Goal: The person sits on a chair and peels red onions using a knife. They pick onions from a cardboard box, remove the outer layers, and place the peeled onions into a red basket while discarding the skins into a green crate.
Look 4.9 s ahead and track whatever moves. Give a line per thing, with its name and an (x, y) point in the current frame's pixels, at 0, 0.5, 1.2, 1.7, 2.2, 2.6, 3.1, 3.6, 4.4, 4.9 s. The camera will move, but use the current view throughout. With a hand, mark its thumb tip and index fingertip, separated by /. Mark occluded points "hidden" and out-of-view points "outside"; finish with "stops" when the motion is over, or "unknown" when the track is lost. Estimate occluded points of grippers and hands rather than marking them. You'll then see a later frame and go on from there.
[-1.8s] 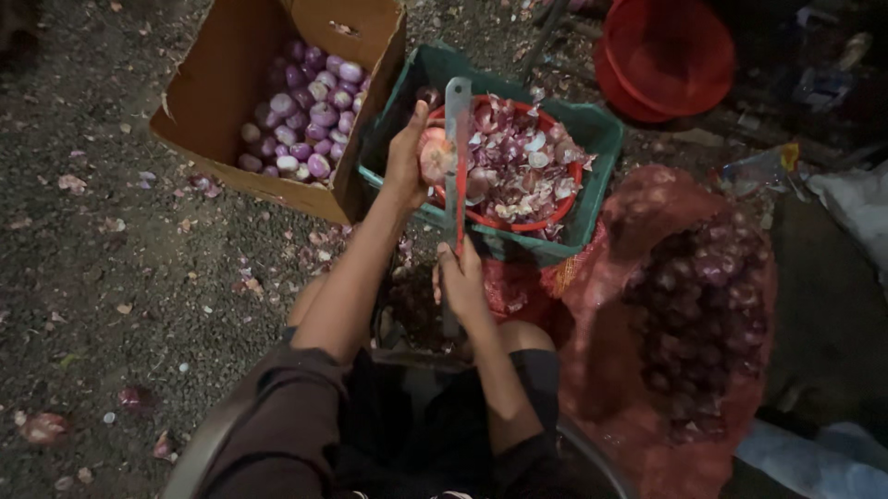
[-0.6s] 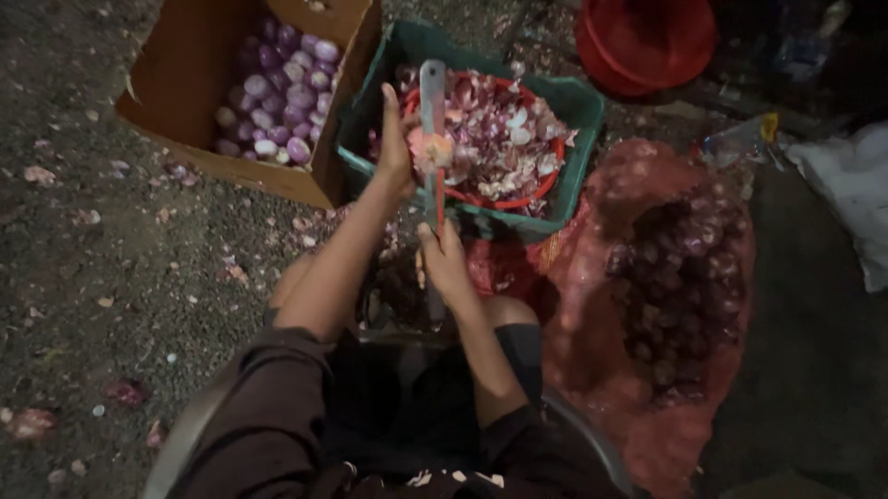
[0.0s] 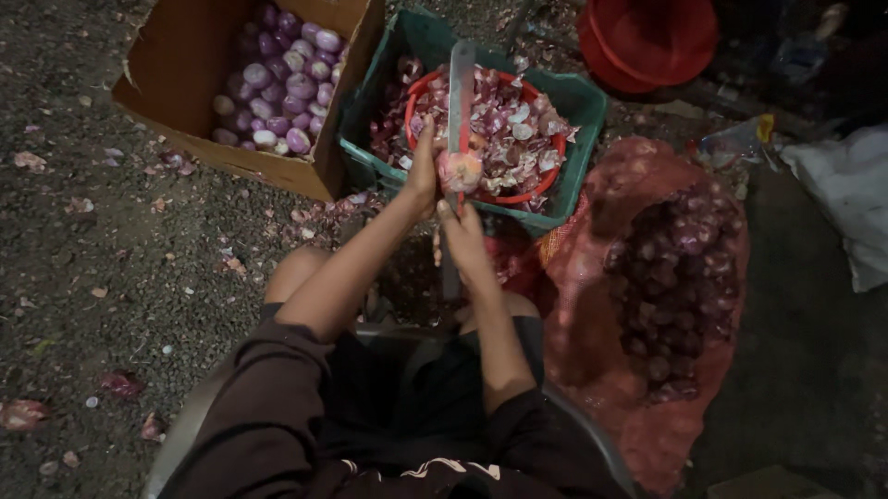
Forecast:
long knife with red-striped blade: (457, 159) (471, 172) (453, 173) (521, 173) (521, 164) (523, 154) (500, 151) (502, 147) (493, 161) (481, 162)
red onion: (459, 171) (466, 181) (456, 193) (439, 140) (469, 148) (476, 166) (453, 141) (452, 149) (452, 162) (452, 161)
left hand: (427, 120)/(471, 143) (458, 146)/(468, 157) (442, 139)/(451, 150) (422, 113)/(432, 113) (448, 130)/(462, 118) (466, 136)/(468, 137) (442, 115)/(447, 113) (463, 143)/(462, 139) (449, 133)/(451, 135) (455, 140)/(456, 138)
right hand: (441, 203)/(442, 212) (479, 185)/(468, 219) (452, 199)/(461, 216) (536, 184)/(501, 192) (479, 183)/(493, 173) (472, 184)/(491, 170) (462, 192)/(470, 186) (455, 189)/(473, 175) (455, 186)/(472, 175) (462, 188)/(472, 180)

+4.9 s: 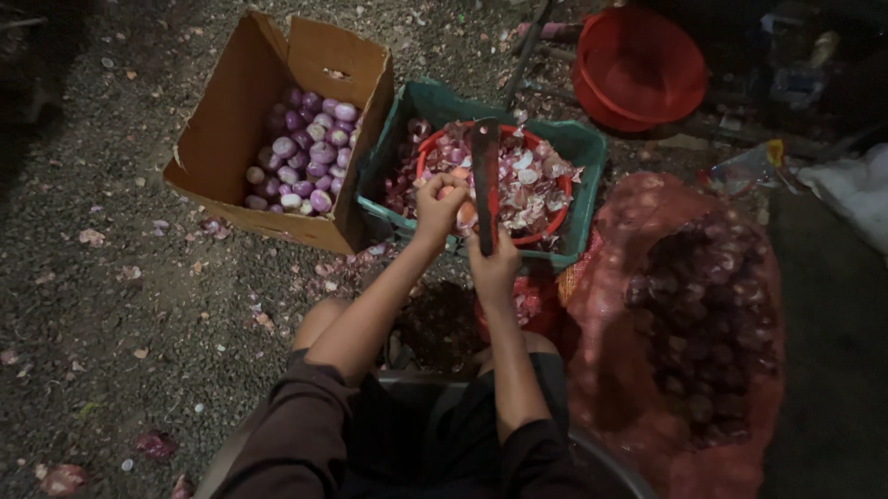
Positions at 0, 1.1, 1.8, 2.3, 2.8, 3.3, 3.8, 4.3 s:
long knife with red-striped blade: (487, 208) (473, 210) (459, 211) (497, 187) (503, 190) (477, 201) (498, 181) (451, 223)
red onion: (461, 209) (447, 196) (445, 221) (441, 202) (476, 209) (464, 211) (456, 199) (445, 191)
left hand: (462, 190)/(463, 189) (455, 194)/(454, 197) (444, 196)/(448, 206) (428, 181)/(438, 184) (475, 188)/(473, 189) (483, 210)/(477, 197) (448, 181)/(446, 181) (427, 169)/(427, 171)
right hand: (471, 234)/(481, 226) (461, 240)/(478, 224) (457, 242)/(475, 230) (473, 237)/(482, 227) (479, 231)/(493, 215) (483, 230)/(499, 218) (472, 234)/(477, 223) (449, 264)/(444, 264)

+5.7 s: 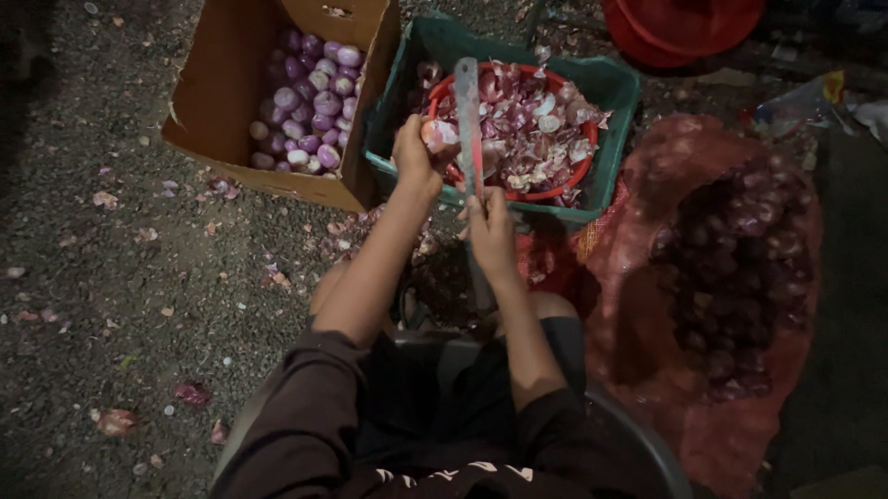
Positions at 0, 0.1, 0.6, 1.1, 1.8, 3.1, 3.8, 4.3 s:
long knife with red-striped blade: (473, 173) (471, 173) (461, 170) (460, 173) (458, 174) (511, 190) (541, 201) (461, 176)
red onion: (440, 136) (439, 136) (442, 141) (443, 146) (432, 152) (448, 184) (451, 162) (443, 157)
left hand: (422, 117)/(426, 117) (419, 114)/(425, 117) (430, 124)/(437, 128) (423, 128)/(437, 132) (439, 135)/(421, 130) (436, 135)/(451, 138) (456, 145)/(445, 130) (437, 137)/(423, 123)
right hand: (472, 197)/(469, 193) (469, 202)/(467, 194) (457, 208)/(467, 196) (461, 207)/(466, 177) (467, 207)/(476, 172) (492, 201)/(485, 194) (518, 192)/(524, 187) (459, 213)/(469, 182)

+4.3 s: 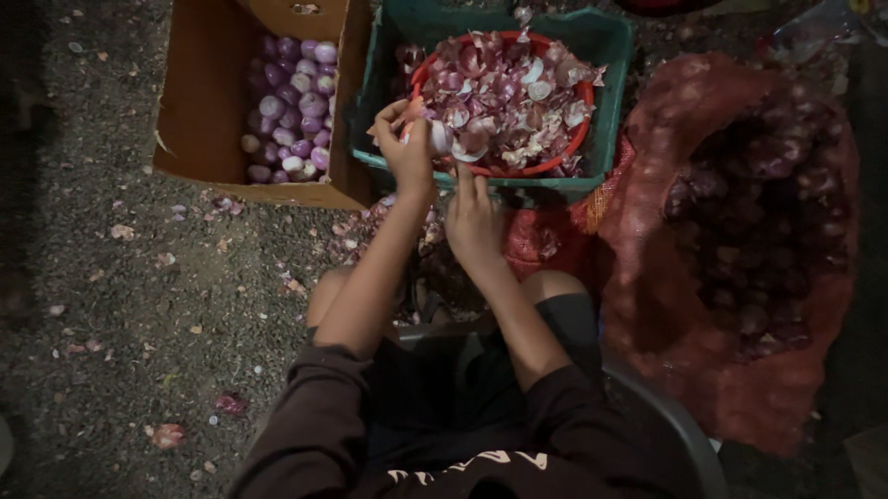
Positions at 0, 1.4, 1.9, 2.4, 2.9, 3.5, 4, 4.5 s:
long knife with red-striped blade: (451, 155) (460, 154) (477, 150) (473, 150) (468, 152) (473, 157) (503, 168) (510, 171)
red onion: (431, 137) (439, 146) (428, 139) (449, 148) (440, 137) (430, 130) (432, 136) (480, 144)
left hand: (421, 117)/(405, 105) (428, 123)/(400, 104) (401, 121)/(391, 117) (433, 114)/(444, 116) (456, 137)/(435, 105) (452, 132)/(410, 79) (444, 137)/(412, 95) (481, 143)/(463, 96)
right hand: (455, 195)/(461, 160) (470, 197)/(473, 163) (473, 188)/(478, 163) (467, 196)/(473, 163) (468, 196)/(477, 163) (467, 203)/(477, 167) (483, 174)/(484, 168) (499, 158)/(499, 148)

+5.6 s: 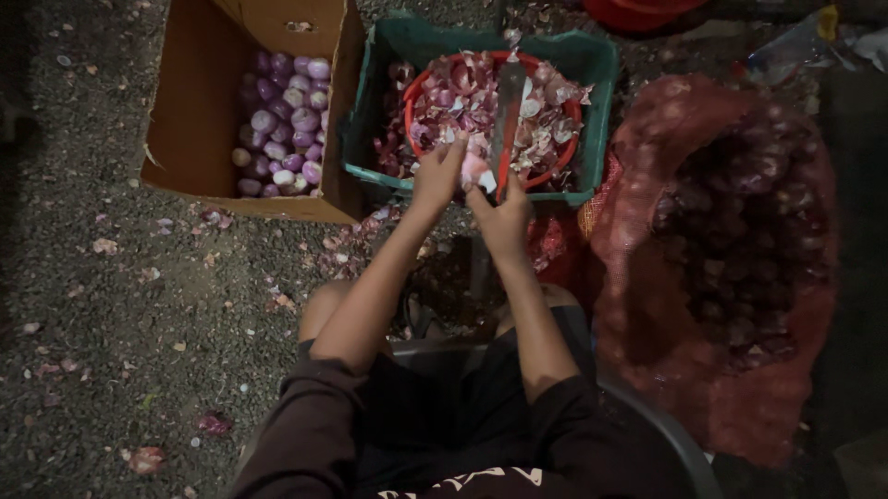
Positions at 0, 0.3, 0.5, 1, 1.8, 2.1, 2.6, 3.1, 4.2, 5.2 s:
long knife with red-striped blade: (498, 169) (522, 201) (525, 208) (530, 199) (559, 167) (517, 131) (422, 152) (425, 142) (513, 115) (458, 137)
red onion: (468, 165) (442, 148) (429, 143) (421, 134) (447, 132) (454, 129) (420, 130) (411, 129) (435, 153) (439, 136)
left hand: (462, 137)/(463, 153) (422, 123)/(449, 132) (404, 121)/(430, 125) (396, 122)/(420, 123) (422, 116)/(437, 125) (426, 109)/(430, 116) (392, 109)/(408, 119) (381, 103)/(387, 118) (413, 111)/(424, 125) (421, 108)/(416, 112)
right hand: (470, 183)/(484, 172) (513, 168)/(516, 161) (564, 158)/(548, 162) (600, 167)/(580, 177) (512, 164)/(529, 151) (477, 204)/(491, 161) (456, 234)/(456, 187) (459, 226)/(460, 179) (467, 182)/(481, 162) (457, 190)/(468, 163)

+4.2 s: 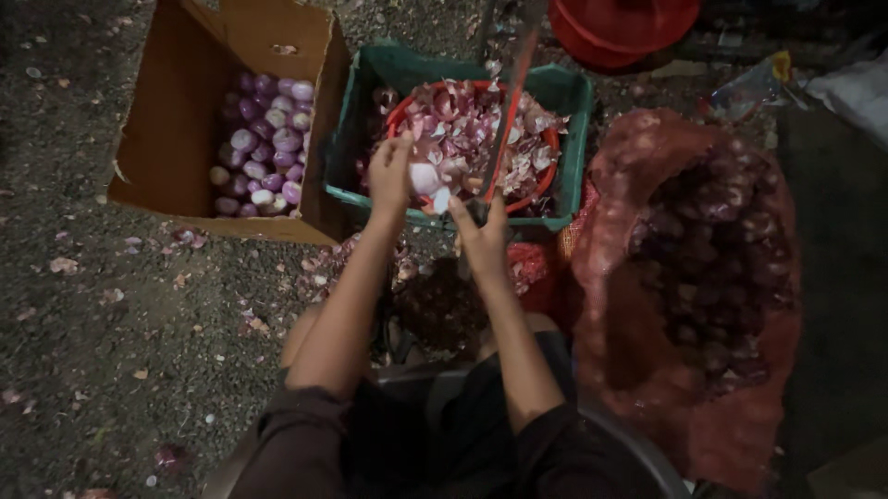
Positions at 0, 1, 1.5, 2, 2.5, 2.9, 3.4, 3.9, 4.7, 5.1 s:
long knife with red-striped blade: (499, 146) (446, 163) (410, 157) (463, 165) (497, 133) (502, 139) (505, 138) (500, 141) (549, 146) (398, 162)
red onion: (423, 177) (428, 161) (409, 160) (415, 170) (435, 179) (441, 176) (440, 178) (438, 196) (413, 177) (403, 164)
left hand: (404, 137)/(414, 150) (412, 135)/(406, 138) (386, 133)/(378, 133) (389, 140)/(388, 138) (402, 138)/(422, 146) (461, 159)/(438, 145) (459, 163)/(438, 144) (443, 168)/(438, 174) (414, 146)/(412, 145) (389, 142)/(388, 140)
right hand: (454, 206)/(468, 187) (444, 213)/(455, 188) (433, 233)/(442, 198) (453, 212)/(463, 201) (439, 199)/(458, 191) (461, 194)/(466, 183) (460, 200)/(469, 195) (453, 208)/(464, 198) (494, 190)/(509, 180) (417, 232)/(425, 202)

